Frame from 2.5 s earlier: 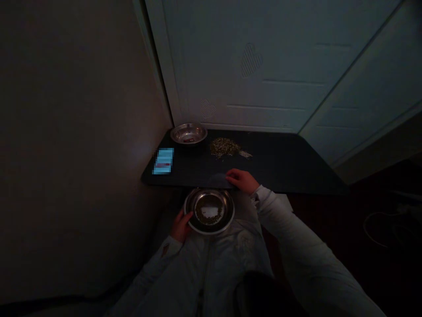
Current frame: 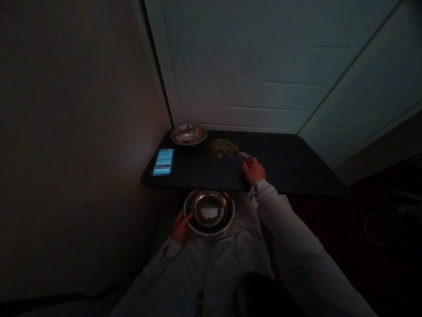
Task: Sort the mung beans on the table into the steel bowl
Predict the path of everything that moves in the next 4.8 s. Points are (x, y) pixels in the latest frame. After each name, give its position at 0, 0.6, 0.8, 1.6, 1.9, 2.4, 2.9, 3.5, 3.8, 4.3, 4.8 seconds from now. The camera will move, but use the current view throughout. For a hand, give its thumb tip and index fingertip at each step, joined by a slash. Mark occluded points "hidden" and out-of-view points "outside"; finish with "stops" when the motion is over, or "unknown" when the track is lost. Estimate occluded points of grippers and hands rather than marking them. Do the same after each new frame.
clear plastic scraper: (240, 162) (232, 157) (228, 156) (224, 155) (221, 157) (221, 159) (220, 159) (229, 162) (228, 163) (224, 165) (220, 166)
right hand: (243, 164)/(246, 164) (239, 159)/(240, 158) (235, 155)/(234, 154) (231, 153)/(229, 153) (229, 155)/(227, 155) (228, 156)/(227, 156) (229, 157)/(228, 157) (239, 161)/(238, 161) (237, 162)/(236, 162) (236, 164)/(234, 164) (228, 165)/(227, 166)

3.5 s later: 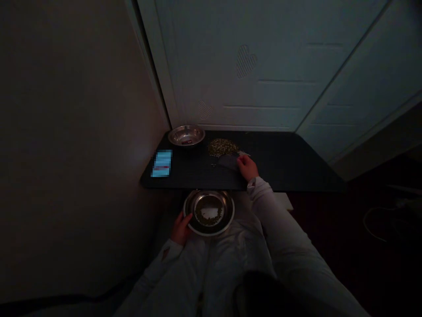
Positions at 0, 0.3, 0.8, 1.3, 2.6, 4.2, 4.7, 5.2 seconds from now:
clear plastic scraper: (228, 162) (227, 163) (223, 165) (219, 166) (212, 175) hidden (238, 162) (239, 161)
right hand: (238, 160)/(236, 161) (236, 162)/(235, 162) (234, 163)/(233, 164) (227, 165)/(226, 166) (219, 174)/(219, 174) unknown

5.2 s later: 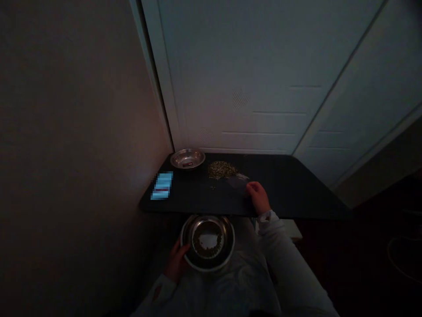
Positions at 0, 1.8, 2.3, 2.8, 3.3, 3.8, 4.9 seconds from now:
clear plastic scraper: (238, 184) (235, 182) (238, 184) (227, 182) stops
left hand: (190, 243)/(188, 233) (196, 235)/(196, 232) (194, 234)/(192, 230) (192, 237)/(191, 239) (194, 232)/(194, 235) (194, 232)/(194, 237) unknown
right hand: (247, 185)/(248, 187) (250, 184)/(249, 185) (246, 186)/(247, 186) (234, 183)/(234, 183) stops

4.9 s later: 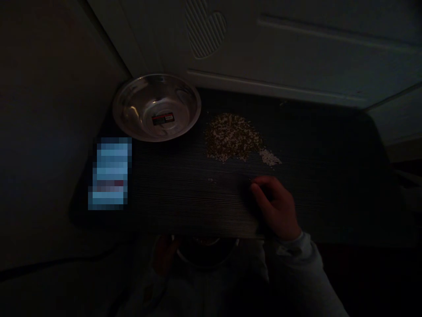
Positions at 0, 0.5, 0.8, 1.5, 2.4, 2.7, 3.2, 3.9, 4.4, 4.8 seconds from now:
clear plastic scraper: (236, 180) (236, 182) (236, 181) (231, 185) (223, 183) (222, 183) (230, 182) (245, 178) (263, 173) (271, 167)
right hand: (254, 189)/(252, 186) (254, 190)/(253, 186) (255, 189)/(254, 184) (250, 193)/(248, 189) (240, 191)/(239, 186) (239, 191)/(239, 188) (241, 190)/(245, 190) (255, 190)/(259, 194) (273, 184)/(276, 187) (281, 181)/(282, 179)

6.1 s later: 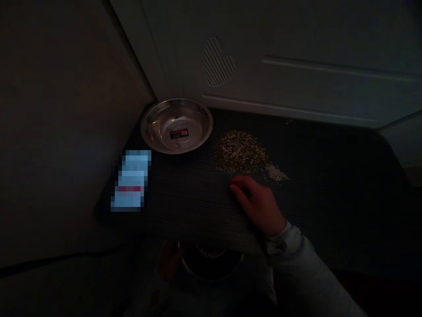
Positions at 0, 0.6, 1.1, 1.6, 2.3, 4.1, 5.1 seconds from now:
clear plastic scraper: (218, 183) (216, 197) (216, 213) (216, 227) (216, 233) (241, 161) (237, 165)
right hand: (235, 187)/(231, 181) (230, 200)/(227, 195) (228, 215)/(228, 211) (227, 228)/(229, 224) (228, 235)/(228, 230) (259, 166)/(255, 163) (254, 171)/(249, 168)

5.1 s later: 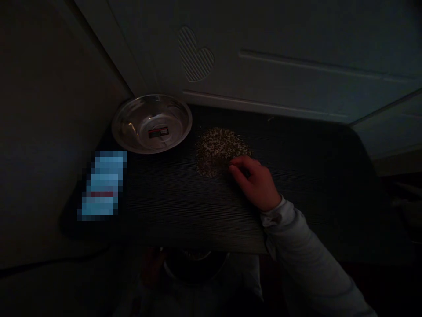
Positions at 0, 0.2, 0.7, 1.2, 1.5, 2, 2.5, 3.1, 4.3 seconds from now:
clear plastic scraper: (216, 164) (213, 167) (211, 171) (209, 174) (208, 176) (206, 181) (206, 180) (206, 180) (222, 176)
right hand: (232, 169)/(229, 166) (230, 171)/(227, 169) (228, 175)/(224, 172) (226, 178)/(222, 176) (225, 180)/(222, 177) (224, 184)/(221, 181) (224, 184)/(220, 182) (224, 186)/(220, 184) (238, 179)/(237, 178)

